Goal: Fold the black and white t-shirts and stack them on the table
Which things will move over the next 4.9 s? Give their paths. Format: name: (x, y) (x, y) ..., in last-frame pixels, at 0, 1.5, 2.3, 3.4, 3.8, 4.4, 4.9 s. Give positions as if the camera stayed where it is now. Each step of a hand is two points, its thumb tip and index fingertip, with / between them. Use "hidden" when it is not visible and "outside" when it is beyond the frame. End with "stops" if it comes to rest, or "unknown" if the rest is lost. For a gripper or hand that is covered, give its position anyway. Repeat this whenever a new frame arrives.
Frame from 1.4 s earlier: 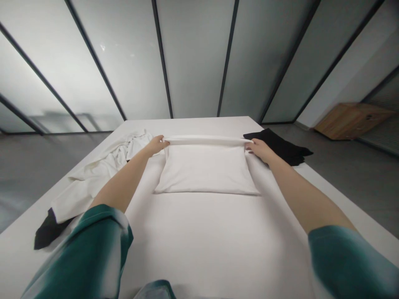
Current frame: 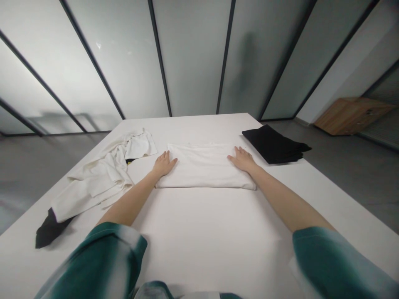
white t-shirt: (205, 167) (203, 163) (205, 163) (204, 126) (202, 155) (200, 155) (199, 159)
left hand: (175, 159)/(168, 152) (188, 165)/(182, 162) (185, 149)/(183, 147) (174, 105)/(176, 108) (172, 153)/(169, 153) (180, 165)/(183, 164) (190, 169)/(184, 160)
right hand: (229, 156)/(235, 148) (217, 159)/(223, 150) (226, 152)/(228, 148) (239, 106)/(237, 106) (234, 152)/(235, 156) (215, 163)/(216, 159) (210, 168)/(211, 161)

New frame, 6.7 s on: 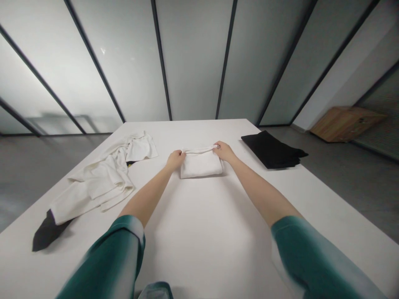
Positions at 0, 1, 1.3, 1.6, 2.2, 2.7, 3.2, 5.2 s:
white t-shirt: (201, 162) (202, 166) (202, 166) (203, 166) (202, 166) (203, 166) (200, 165) (277, 143)
left hand: (184, 155)/(184, 159) (181, 158)/(178, 155) (178, 157)/(178, 160) (178, 161)/(179, 160) (187, 165)/(184, 156) (179, 159)/(175, 155) (181, 160)/(178, 156) (185, 163)/(182, 159)
right hand: (215, 150)/(213, 148) (221, 158)/(220, 163) (221, 158)/(221, 162) (220, 160)/(219, 157) (214, 163)/(212, 158) (218, 160)/(222, 163) (213, 163)/(211, 159) (293, 151)/(295, 151)

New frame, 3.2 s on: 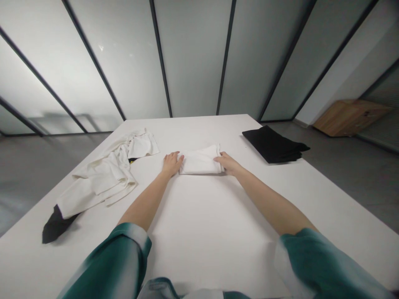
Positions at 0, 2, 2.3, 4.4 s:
white t-shirt: (201, 161) (279, 137) stops
left hand: (182, 156)/(179, 153) (186, 159)/(183, 155) (186, 160)/(184, 157) (151, 152)/(147, 149)
right hand: (214, 159)/(212, 155) (294, 145)/(297, 145) (255, 145)/(256, 147) (224, 163)/(224, 157)

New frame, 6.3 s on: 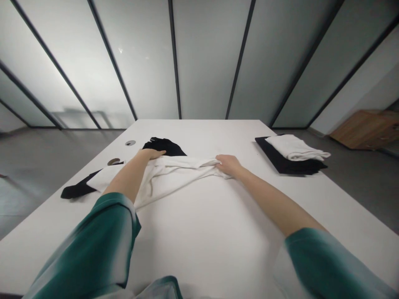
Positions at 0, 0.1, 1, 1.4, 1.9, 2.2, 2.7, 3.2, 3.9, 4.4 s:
white t-shirt: (167, 174) (172, 177) (203, 172) (206, 175) (197, 173) (200, 173) (208, 174) (210, 180) (212, 190) (211, 190)
right hand: (217, 165)/(216, 163) (232, 158)/(231, 157) (233, 155)/(239, 147) (208, 170)/(214, 158) (222, 177)/(224, 166) (215, 170)/(221, 160) (227, 173)/(229, 166) (224, 165)/(225, 158) (230, 169)/(225, 164) (235, 153)/(235, 155)

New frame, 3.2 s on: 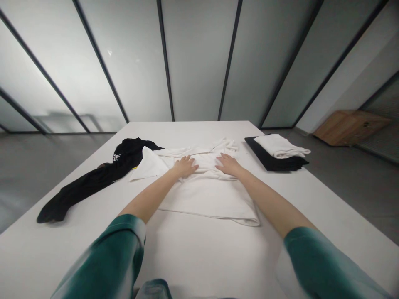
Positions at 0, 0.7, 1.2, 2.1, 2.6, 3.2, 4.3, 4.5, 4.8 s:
white t-shirt: (203, 180) (204, 190) (204, 191) (204, 186) stops
left hand: (197, 167)/(194, 162) (190, 167)/(192, 166) (177, 153)/(176, 155) (191, 166)/(188, 157) (184, 172)/(177, 161) (183, 169)/(176, 160) unknown
right hand: (216, 165)/(217, 158) (222, 169)/(217, 164) (226, 153)/(227, 155) (213, 165)/(216, 157) (243, 152)/(243, 149) (234, 154)/(236, 157) (255, 137)/(255, 139) (251, 143)/(254, 144) (257, 148)/(256, 146)

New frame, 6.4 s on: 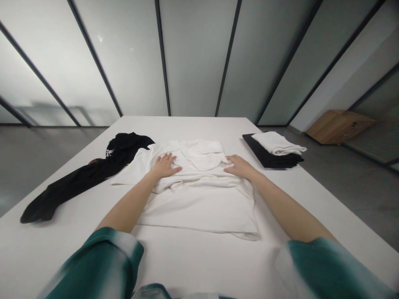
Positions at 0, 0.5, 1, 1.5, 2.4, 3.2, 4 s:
right hand: (225, 169)/(225, 159) (240, 169)/(237, 168) (233, 152)/(234, 154) (224, 139)/(225, 139) (234, 166)/(234, 167) (231, 168)/(228, 157) (220, 155)/(220, 151)

